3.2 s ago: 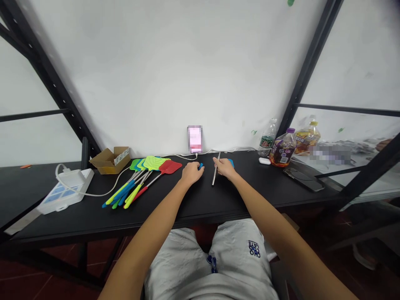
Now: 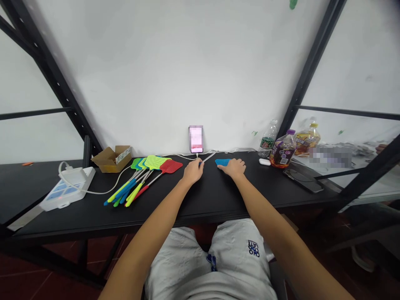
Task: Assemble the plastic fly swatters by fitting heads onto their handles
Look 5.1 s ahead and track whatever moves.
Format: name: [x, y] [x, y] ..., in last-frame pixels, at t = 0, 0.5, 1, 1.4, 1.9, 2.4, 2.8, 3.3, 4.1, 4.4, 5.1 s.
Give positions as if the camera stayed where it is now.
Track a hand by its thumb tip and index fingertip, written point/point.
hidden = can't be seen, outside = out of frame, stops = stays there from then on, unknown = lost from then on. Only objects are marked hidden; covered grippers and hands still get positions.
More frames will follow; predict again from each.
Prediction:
blue swatter head: [223, 163] [225, 150] [230, 144] [230, 144] [229, 145] [226, 144] [220, 154] [223, 158] hidden hidden hidden
blue handle grip: [199, 165] hidden hidden hidden hidden [209, 176] [231, 183] [238, 184] stops
metal rod of blue swatter: [208, 157] [208, 157] [210, 158] [210, 158] [209, 159] [217, 160] [226, 168] [232, 172] hidden hidden hidden
red swatter head: [171, 167] [171, 167] [171, 167] [171, 167] [171, 167] [171, 167] [175, 165] [180, 167] [214, 153] stops
metal rod of red swatter: [156, 178] [156, 178] [156, 178] [156, 178] [156, 178] [156, 178] hidden hidden hidden hidden [205, 163]
left hand: [203, 163]/[204, 164] [200, 165]/[201, 167] [202, 166]/[203, 169] [201, 166]/[203, 169] [201, 166]/[203, 169] [212, 167]/[211, 170] [170, 169]/[170, 167] [171, 173]/[168, 174] [204, 164]/[203, 170] stops
right hand: [219, 166]/[233, 162] [225, 153]/[228, 155] [225, 150]/[228, 150] [225, 150]/[229, 152] [222, 152]/[224, 154] [218, 155]/[218, 159] [223, 165]/[225, 168] [228, 165]/[230, 165] [218, 151]/[219, 158] stops

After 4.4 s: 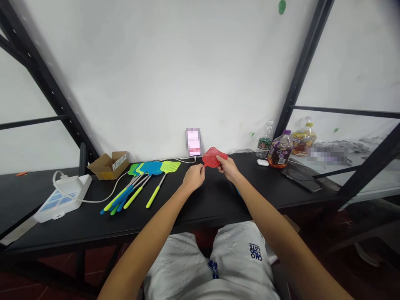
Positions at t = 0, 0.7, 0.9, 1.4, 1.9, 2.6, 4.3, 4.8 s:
red swatter head: [214, 157] [213, 156] [213, 155] [212, 172] stops
red handle grip: hidden hidden hidden [182, 195] [202, 173] [206, 171] [194, 169] [197, 174]
metal rod of red swatter: hidden [204, 167] [204, 166] [198, 169] [208, 167] [216, 164] hidden hidden
left hand: [204, 168]/[206, 172] [204, 167]/[204, 174] [206, 168]/[205, 173] [202, 171]/[201, 173] [205, 175]/[205, 179] [208, 175]/[206, 180] [196, 171]/[195, 176] [195, 176]/[193, 176]
right hand: [216, 155]/[218, 160] [216, 155]/[220, 159] [218, 154]/[221, 157] [215, 168]/[221, 165] [213, 163]/[215, 166] [225, 153]/[225, 161] unknown

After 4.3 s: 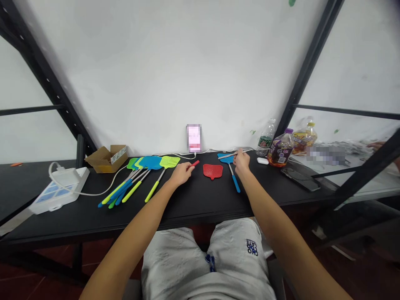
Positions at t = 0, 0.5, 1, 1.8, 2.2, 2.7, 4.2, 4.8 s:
red swatter head: [212, 171] [212, 171] [212, 171] [212, 171] [212, 171] [212, 171] [224, 156] [222, 156]
red handle grip: [194, 165] [197, 170] [198, 168] [200, 166] [202, 165] [200, 167] [172, 177] [172, 177]
metal rod of red swatter: hidden hidden hidden [216, 159] [214, 158] [213, 159] [200, 162] [201, 162]

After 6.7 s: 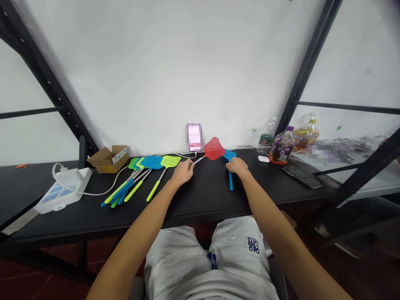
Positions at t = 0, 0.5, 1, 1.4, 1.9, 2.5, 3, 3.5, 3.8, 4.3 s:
blue swatter head: [229, 155] [228, 145] [232, 131] [218, 132] [215, 137] [218, 155] [221, 155] stops
blue handle grip: [231, 181] [232, 178] [233, 176] [223, 181] [224, 182] hidden hidden hidden [250, 180] [250, 180]
metal rod of blue swatter: [230, 167] [230, 159] [233, 154] [222, 156] [221, 159] hidden hidden hidden hidden hidden
red swatter head: [214, 149] [211, 143] [206, 136] [215, 134] [215, 145] [227, 158] [228, 159] [224, 159] stops
red handle grip: hidden hidden [188, 181] [204, 185] [221, 180] [241, 182] [241, 182] hidden hidden hidden
metal rod of red swatter: [199, 160] [198, 158] [197, 157] [211, 157] [218, 159] [232, 168] [233, 169] hidden hidden hidden
lime swatter head: [171, 161] [171, 161] [171, 161] [171, 161] [171, 161] [171, 160] [172, 159] [195, 155] [208, 161] [213, 159]
lime handle grip: [153, 191] [153, 191] [153, 191] [153, 191] [153, 191] hidden hidden [157, 190] [165, 187] [161, 188]
metal rod of lime swatter: [162, 174] [162, 174] [162, 174] [162, 174] [162, 174] hidden hidden [185, 163] [196, 169] [200, 166]
left hand: [194, 165]/[194, 168] [197, 164]/[197, 166] [201, 163]/[197, 165] [214, 166]/[211, 170] [214, 169]/[210, 171] [167, 173]/[164, 169] [172, 176]/[170, 174] [185, 166]/[183, 168] [197, 170]/[195, 173] [196, 167]/[191, 174]
right hand: [229, 166]/[230, 165] [228, 156]/[228, 160] [228, 145]/[229, 151] [214, 150]/[217, 155] [215, 151]/[217, 159] [227, 166]/[231, 164] [231, 163]/[233, 162] [222, 152]/[223, 158] [216, 156]/[217, 163] [220, 156]/[220, 159]

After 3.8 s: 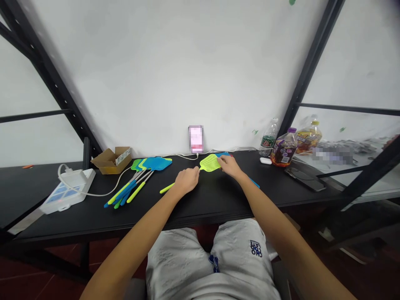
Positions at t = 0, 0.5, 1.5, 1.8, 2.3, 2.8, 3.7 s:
lime swatter head: [210, 163] [215, 160] [212, 171] stops
lime handle grip: [167, 188] [163, 189] [199, 169] [202, 168] [203, 167] [197, 168] [195, 169]
metal rod of lime swatter: [198, 170] [201, 167] [209, 161] [212, 159] [214, 158] [219, 158] [211, 162]
right hand: [217, 158]/[219, 165] [221, 158]/[221, 161] [214, 152]/[216, 161] [210, 156]/[208, 162] [213, 154]/[211, 160] [228, 147]/[227, 154] [218, 150]/[218, 157]

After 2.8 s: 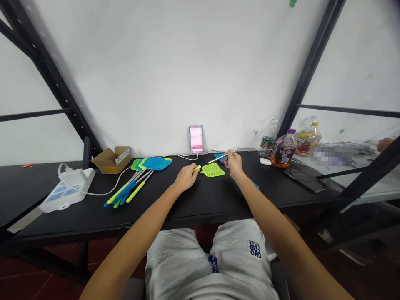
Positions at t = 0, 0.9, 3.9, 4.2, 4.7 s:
lime swatter head: [213, 170] [213, 170] [218, 155] [218, 156] [217, 142]
lime handle grip: [197, 168] [195, 169] [171, 178] [171, 179] [198, 181]
metal rod of lime swatter: [219, 158] [211, 162] [199, 165] [199, 166] [201, 159]
right hand: [228, 148]/[227, 155] [218, 151]/[218, 158] [220, 154]/[220, 157] [220, 155]/[219, 157] [217, 153]/[219, 154]

